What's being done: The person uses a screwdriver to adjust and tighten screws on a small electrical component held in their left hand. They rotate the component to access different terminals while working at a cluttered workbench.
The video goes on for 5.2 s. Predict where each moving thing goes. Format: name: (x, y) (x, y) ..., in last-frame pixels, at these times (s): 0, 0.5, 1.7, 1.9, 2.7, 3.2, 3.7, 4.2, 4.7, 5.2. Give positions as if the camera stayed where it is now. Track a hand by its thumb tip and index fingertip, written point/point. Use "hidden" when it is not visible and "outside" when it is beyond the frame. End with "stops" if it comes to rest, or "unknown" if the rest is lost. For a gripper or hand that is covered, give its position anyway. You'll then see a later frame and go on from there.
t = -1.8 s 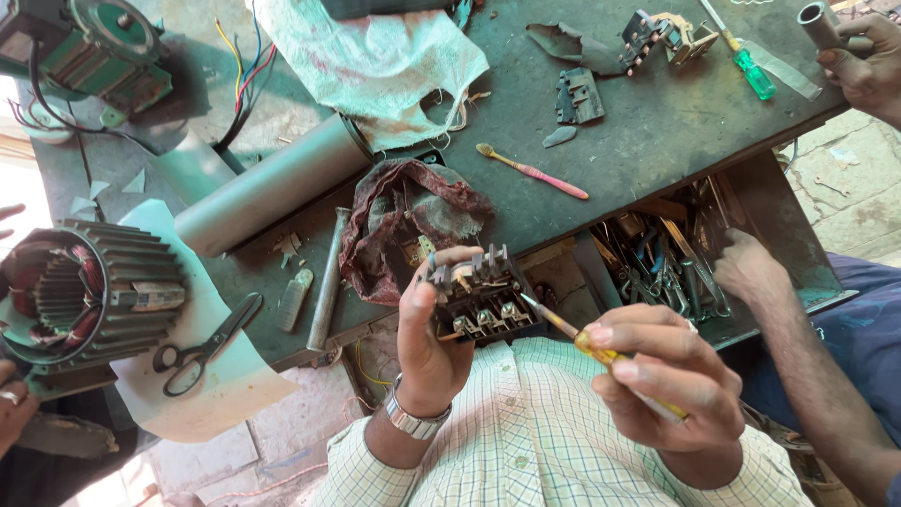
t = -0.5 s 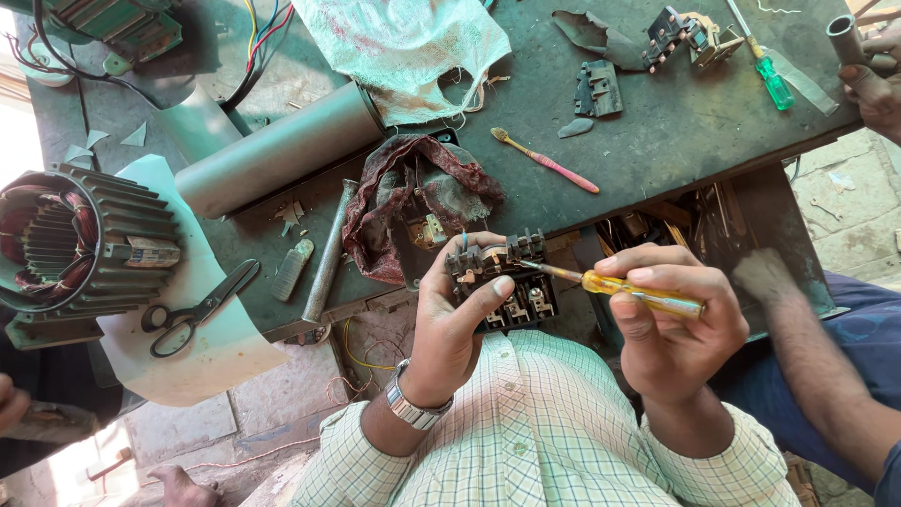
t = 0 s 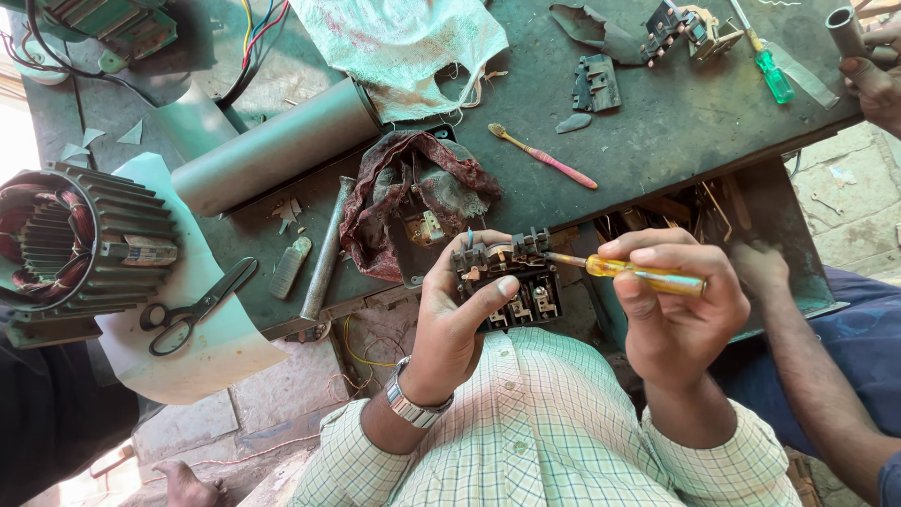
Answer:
black electrical contactor block: (507, 282) (508, 280) (510, 279) (512, 281) (508, 284) (510, 297) (496, 302) (486, 307) (486, 299) (502, 304)
yellow-handled screwdriver: (615, 269) (616, 271) (656, 302) (656, 309) (599, 372) (562, 374) (554, 370) (553, 383) (561, 359) (559, 356)
left hand: (512, 285)/(507, 243) (510, 280)/(508, 243) (476, 277)/(511, 239) (478, 278)/(513, 238) (474, 293)/(504, 241) (497, 321)/(518, 262) (481, 326)/(500, 264) (478, 336)/(487, 267) (479, 321)/(492, 261) (495, 327)/(506, 266)
right hand: (621, 279)/(642, 259) (623, 281)/(643, 261) (669, 310)/(694, 291) (670, 318)/(699, 295) (586, 386)/(620, 367) (540, 404)/(549, 407) (544, 421)/(542, 418) (559, 443)/(548, 431) (561, 390)/(577, 387) (553, 388)/(560, 389)

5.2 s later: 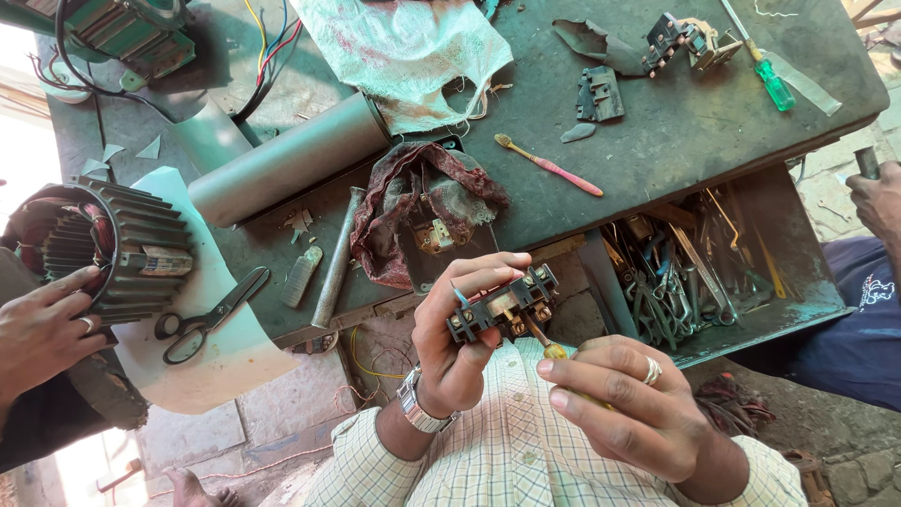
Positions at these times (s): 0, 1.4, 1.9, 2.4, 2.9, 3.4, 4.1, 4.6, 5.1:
yellow-handled screwdriver: (560, 358) (573, 342) (566, 341) (567, 342) (579, 343) (566, 343) (576, 340) (568, 340) (582, 342)
left hand: (496, 329)/(506, 269) (514, 319)/(518, 265) (514, 319)/(519, 268) (506, 320)/(511, 265) (506, 318)/(510, 264) stops
right hand: (555, 389)/(562, 390) (576, 372)/(587, 360) (562, 368)/(571, 357) (567, 373)/(578, 357) (586, 373)/(597, 360) (560, 373)/(568, 362) (579, 371)/(588, 360) (565, 372)/(574, 363) (582, 373)/(590, 364)

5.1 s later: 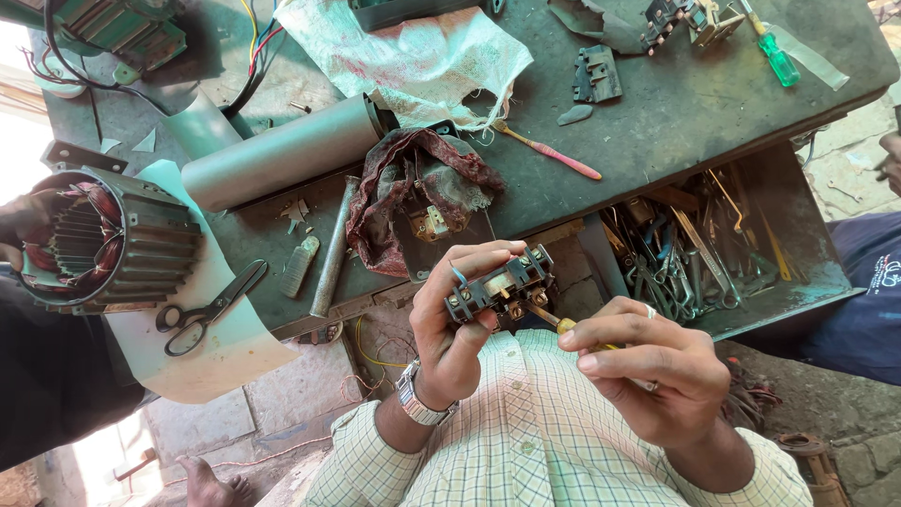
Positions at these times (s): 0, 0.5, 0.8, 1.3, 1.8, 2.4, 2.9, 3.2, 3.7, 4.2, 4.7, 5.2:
black electrical contactor block: (501, 286) (510, 289) (504, 287) (498, 285) (507, 287) (510, 287) (509, 287) (512, 287) (513, 288) (518, 292) (518, 292) (505, 287)
right hand: (580, 366)/(588, 357) (566, 377)/(567, 367) (573, 372)/(574, 363) (584, 383)/(587, 377) (564, 388)/(565, 378) (567, 378)/(569, 368) (573, 375)/(575, 366) (577, 373)/(579, 363) (575, 382)/(582, 375) (579, 374)/(581, 361) (575, 374)/(574, 356) (556, 384)/(561, 374)

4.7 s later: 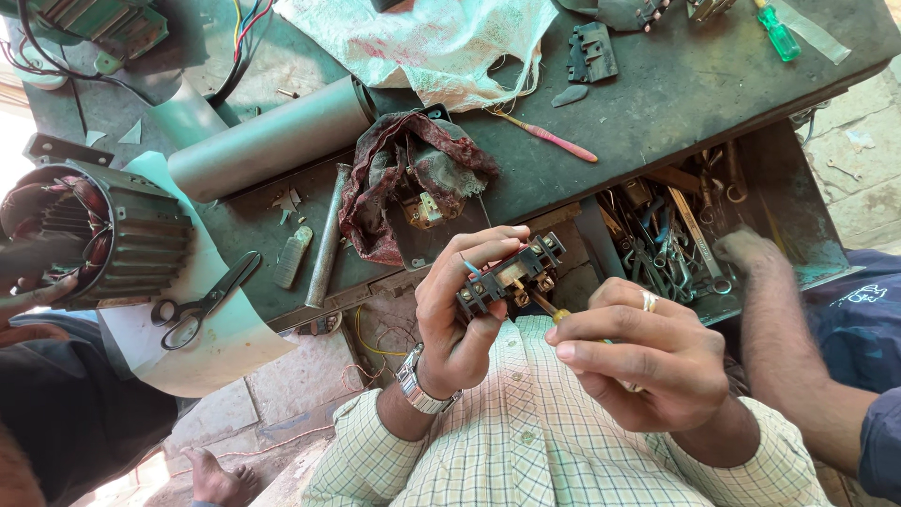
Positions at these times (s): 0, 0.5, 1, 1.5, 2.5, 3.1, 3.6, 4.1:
right hand: (569, 359)/(567, 340) (550, 369)/(554, 359) (560, 358)/(562, 350) (557, 351)/(564, 340) (567, 353)/(571, 341) (569, 362)/(572, 343) (564, 360)/(566, 349) (567, 367)/(572, 355)

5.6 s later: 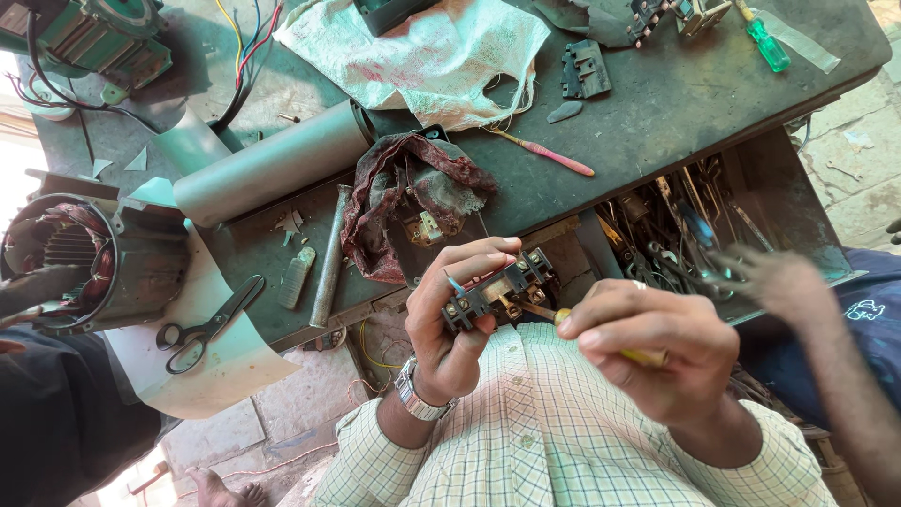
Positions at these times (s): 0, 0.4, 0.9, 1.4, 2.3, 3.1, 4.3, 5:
black electrical contactor block: (498, 292) (496, 293) (495, 297) (482, 281) (472, 271) (290, 334) (316, 325) (385, 302)
yellow-handled screwdriver: (588, 328) (582, 336) (607, 326) (641, 293) (605, 242) (429, 177) (390, 184) (570, 282)
dirty maroon rag: (412, 193) (412, 193) (412, 193) (412, 193) (412, 193) (372, 208) (249, 157) (249, 157)
left hand: (495, 311)/(501, 256) (492, 316)/(499, 260) (495, 319)/(499, 266) (462, 302)/(480, 242) (401, 244)/(471, 215) (208, 358)/(265, 289) (244, 312)/(313, 263) (341, 316)/(401, 251)
right hand: (590, 356)/(591, 334) (578, 368)/(578, 349) (614, 352)/(612, 331) (667, 302)/(661, 283) (591, 239)/(591, 222) (413, 191)/(418, 154) (364, 187)/(362, 179) (574, 302)/(606, 240)

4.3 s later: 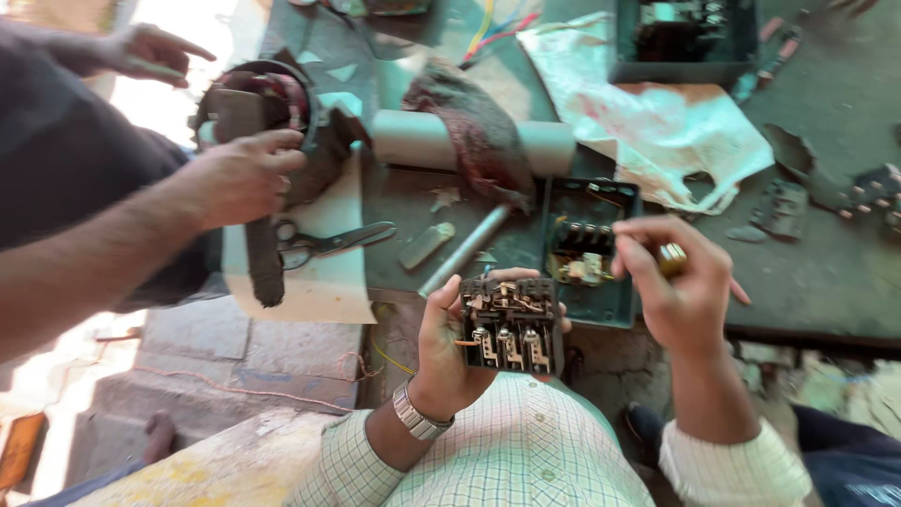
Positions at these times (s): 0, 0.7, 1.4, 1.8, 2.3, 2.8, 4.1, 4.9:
black electrical contactor block: (511, 325) (615, 355) (624, 353) (621, 349) (630, 349) (633, 345) (645, 406) (658, 420)
yellow-handled screwdriver: (650, 251) (807, 450) (791, 469) (783, 470) (764, 466) (728, 464) outside (832, 499)
left hand: (455, 273)/(539, 271) (588, 347)/(635, 315) (569, 297)/(650, 313) (563, 292)/(642, 299) (572, 294)/(642, 300) (576, 295)/(639, 288) (603, 322)/(689, 358) (620, 336)/(706, 374)
right hand: (626, 239)/(619, 229) (811, 473)/(869, 438) (802, 501)/(822, 443) (795, 501)/(815, 441) outside/(786, 445) (749, 496)/(728, 430) outside outside

